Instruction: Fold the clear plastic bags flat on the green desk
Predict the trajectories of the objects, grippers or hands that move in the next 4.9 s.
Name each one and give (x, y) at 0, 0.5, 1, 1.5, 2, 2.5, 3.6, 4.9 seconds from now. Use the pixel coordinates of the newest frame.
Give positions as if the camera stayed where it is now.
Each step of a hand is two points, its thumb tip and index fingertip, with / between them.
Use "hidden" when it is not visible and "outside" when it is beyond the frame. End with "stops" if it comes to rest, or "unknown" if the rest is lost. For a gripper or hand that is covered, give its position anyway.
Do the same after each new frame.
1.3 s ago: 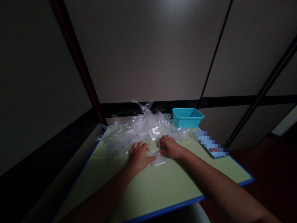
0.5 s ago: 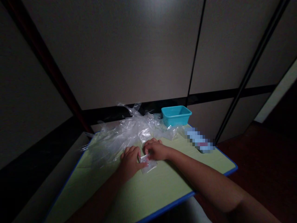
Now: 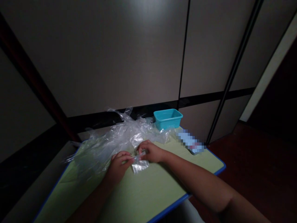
small folded clear plastic bag: (140, 164) (138, 155) (145, 141) (162, 123) (177, 114) (186, 109) (144, 172) hidden
teal plastic tub: (168, 119) (168, 119) (168, 119) (168, 119) (167, 114) (139, 121) (135, 167) (148, 147)
left hand: (134, 158)/(133, 160) (130, 153)/(132, 156) (141, 137)/(141, 141) (153, 115)/(153, 119) (160, 113)/(158, 113) (116, 128)/(111, 116) (104, 176)/(102, 155) (121, 157)/(119, 142)
right hand: (139, 161)/(139, 156) (141, 152)/(144, 151) (146, 140)/(144, 140) (164, 122)/(165, 126) (181, 113)/(180, 119) (187, 109)/(185, 112) (142, 172)/(142, 162) (147, 175)/(149, 169)

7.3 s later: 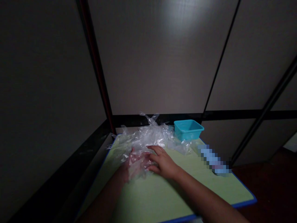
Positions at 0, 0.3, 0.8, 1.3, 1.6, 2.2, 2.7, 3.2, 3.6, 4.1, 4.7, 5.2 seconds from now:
large clear plastic bag: (140, 161) (142, 167) (145, 158) (148, 162) (153, 165) (153, 169) (157, 171) (155, 174) (156, 182) (159, 179) (152, 172) (153, 172)
left hand: (142, 149)/(150, 152) (140, 152)/(150, 156) (135, 146)/(142, 147) (134, 146)/(136, 150) (145, 156)/(142, 147) (134, 156)/(133, 156) (155, 173)/(159, 162) (152, 171)/(157, 163) (153, 173)/(157, 165) (151, 186)/(164, 169) (146, 162)/(149, 155) (151, 155)/(147, 146)
right hand: (146, 172)/(146, 160) (151, 172)/(148, 162) (160, 154)/(159, 155) (161, 147)/(163, 156) (159, 154)/(163, 160) (167, 161)/(168, 163) (164, 152)/(165, 149) (165, 172)/(162, 174) (161, 174)/(161, 180) (165, 159)/(169, 160) (157, 182)/(159, 154) (160, 185)/(159, 154)

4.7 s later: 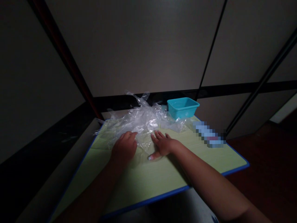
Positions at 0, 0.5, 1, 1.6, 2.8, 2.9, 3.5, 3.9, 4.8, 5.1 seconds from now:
large clear plastic bag: (143, 152) (144, 152) (141, 151) (153, 158) (150, 161) (150, 162) (150, 161) (153, 161) (158, 159) (153, 158)
left hand: (135, 143)/(139, 136) (139, 135)/(135, 126) unknown
right hand: (149, 161)/(151, 134) (152, 163)/(151, 134) (157, 164)/(150, 135) (166, 172)/(151, 140) (160, 164)/(158, 143) (161, 169)/(158, 144) (161, 170)/(158, 147) (161, 169)/(159, 145) (167, 146)/(166, 137) (159, 150)/(159, 137)

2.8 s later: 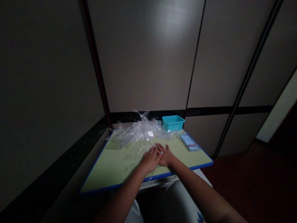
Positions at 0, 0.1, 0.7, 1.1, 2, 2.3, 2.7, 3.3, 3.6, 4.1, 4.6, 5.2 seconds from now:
left hand: (161, 155)/(157, 148) (161, 154)/(157, 148) (142, 156)/(139, 148) (157, 156)/(157, 148) (150, 158)/(147, 148) (146, 156)/(144, 146) (147, 167)/(144, 152) (167, 156)/(162, 144) (165, 152)/(160, 145) (135, 163)/(129, 155) (164, 153)/(161, 145) (143, 156)/(137, 148)
right hand: (154, 162)/(153, 147) (154, 165)/(153, 148) (154, 162)/(153, 149) (154, 163)/(154, 148) (159, 149)/(160, 144) (154, 150)/(154, 143) (149, 157)/(150, 147) (155, 159)/(156, 146) (156, 160)/(156, 146) (152, 158)/(158, 144) (156, 157)/(155, 146) (156, 153)/(157, 145)

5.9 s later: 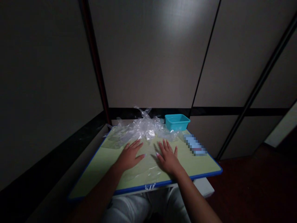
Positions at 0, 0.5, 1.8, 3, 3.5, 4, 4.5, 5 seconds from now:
left hand: (144, 157)/(143, 145) (149, 163)/(150, 150) (148, 190)/(157, 174) (142, 162)/(143, 151) (159, 183)/(160, 165) (160, 184)/(157, 162) (159, 195)/(159, 165) (158, 179)/(159, 161)
right hand: (157, 156)/(159, 144) (150, 213)/(145, 178) (165, 193)/(164, 164) (164, 160)/(164, 159) (168, 156)/(168, 156) (160, 171)/(159, 157) (161, 175)/(161, 160) (158, 174)/(156, 159)

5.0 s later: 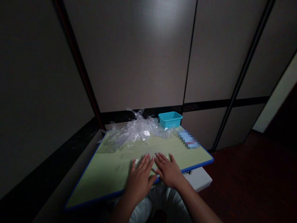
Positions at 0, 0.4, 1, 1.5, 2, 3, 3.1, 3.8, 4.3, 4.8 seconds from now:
large clear plastic bag: (145, 157) (146, 158) (140, 161) (142, 159) (140, 158) (146, 156) (146, 156) (148, 158) (147, 158) (143, 157)
left hand: (155, 176)/(155, 159) (151, 171)/(151, 157) (124, 181)/(125, 165) (131, 169)/(132, 157) (128, 142)/(126, 140) (138, 149)/(137, 151) (141, 154)/(140, 156) (148, 159)/(148, 155) (133, 159)/(134, 151) (123, 156)/(120, 147)

